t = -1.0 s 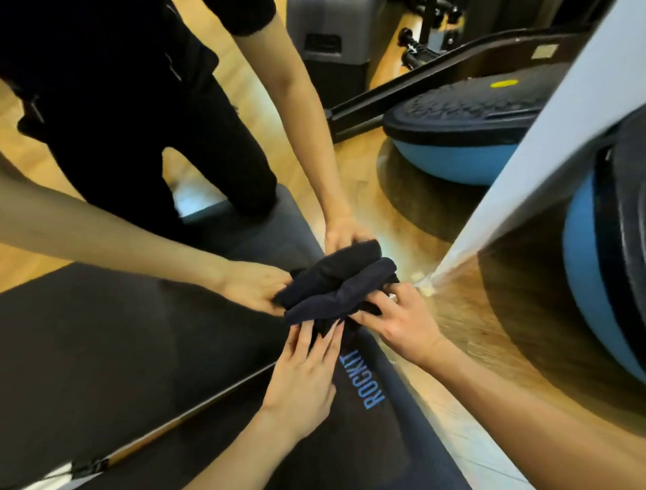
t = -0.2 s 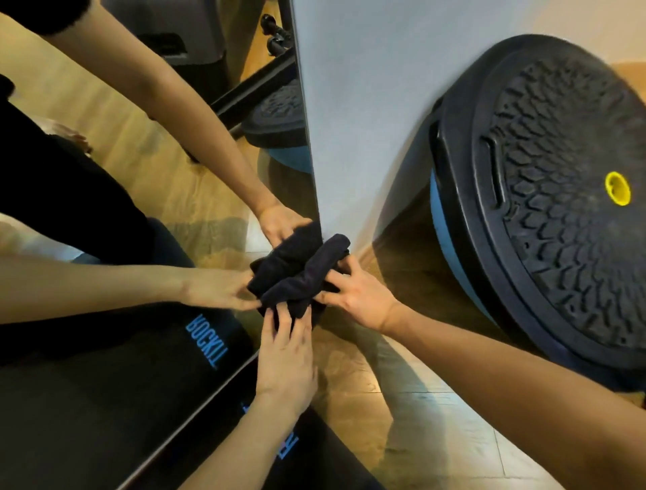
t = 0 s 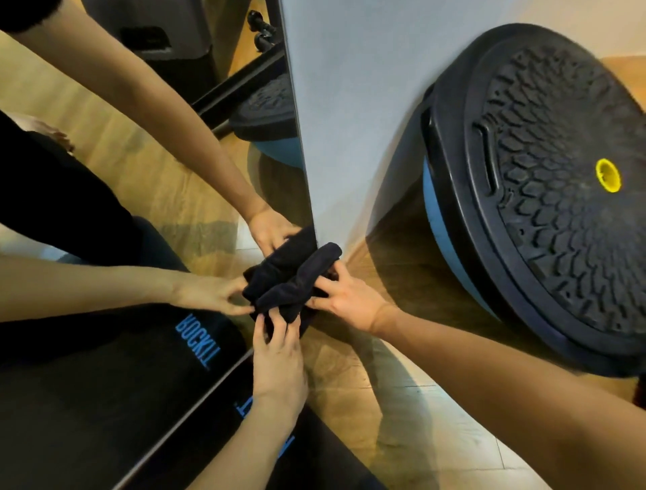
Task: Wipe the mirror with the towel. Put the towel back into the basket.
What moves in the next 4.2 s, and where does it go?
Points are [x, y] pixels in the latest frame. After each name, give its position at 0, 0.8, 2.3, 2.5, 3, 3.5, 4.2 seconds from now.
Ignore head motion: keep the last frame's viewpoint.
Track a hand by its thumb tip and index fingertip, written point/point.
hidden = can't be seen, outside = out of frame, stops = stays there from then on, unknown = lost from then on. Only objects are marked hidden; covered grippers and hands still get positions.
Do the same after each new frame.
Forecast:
black towel with logo: [300, 286] [202, 380] outside outside outside outside outside
left hand: [305, 355]/[297, 308] [184, 483]/[194, 428] outside outside outside outside outside
right hand: [331, 303]/[305, 293] [236, 404]/[200, 401] outside outside outside outside outside

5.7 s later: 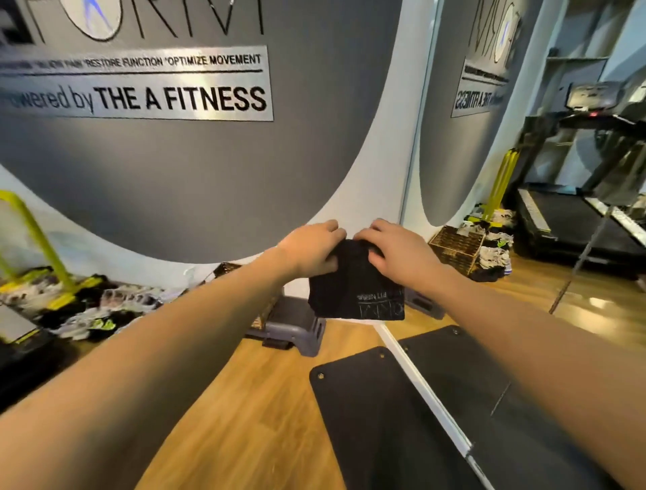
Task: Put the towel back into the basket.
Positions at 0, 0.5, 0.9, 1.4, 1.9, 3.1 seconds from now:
black towel with logo: [355, 281] [210, 247] [157, 227] [192, 216] [218, 243] [243, 300]
left hand: [335, 260]/[336, 245] [182, 220]/[183, 210] [143, 209]/[144, 200] [185, 206]/[188, 201] [214, 239]/[218, 235] [237, 297]/[246, 291]
right hand: [368, 249]/[354, 235] [215, 210]/[204, 202] [168, 204]/[163, 198] [203, 205]/[199, 202] [226, 238]/[224, 235] [251, 293]/[250, 290]

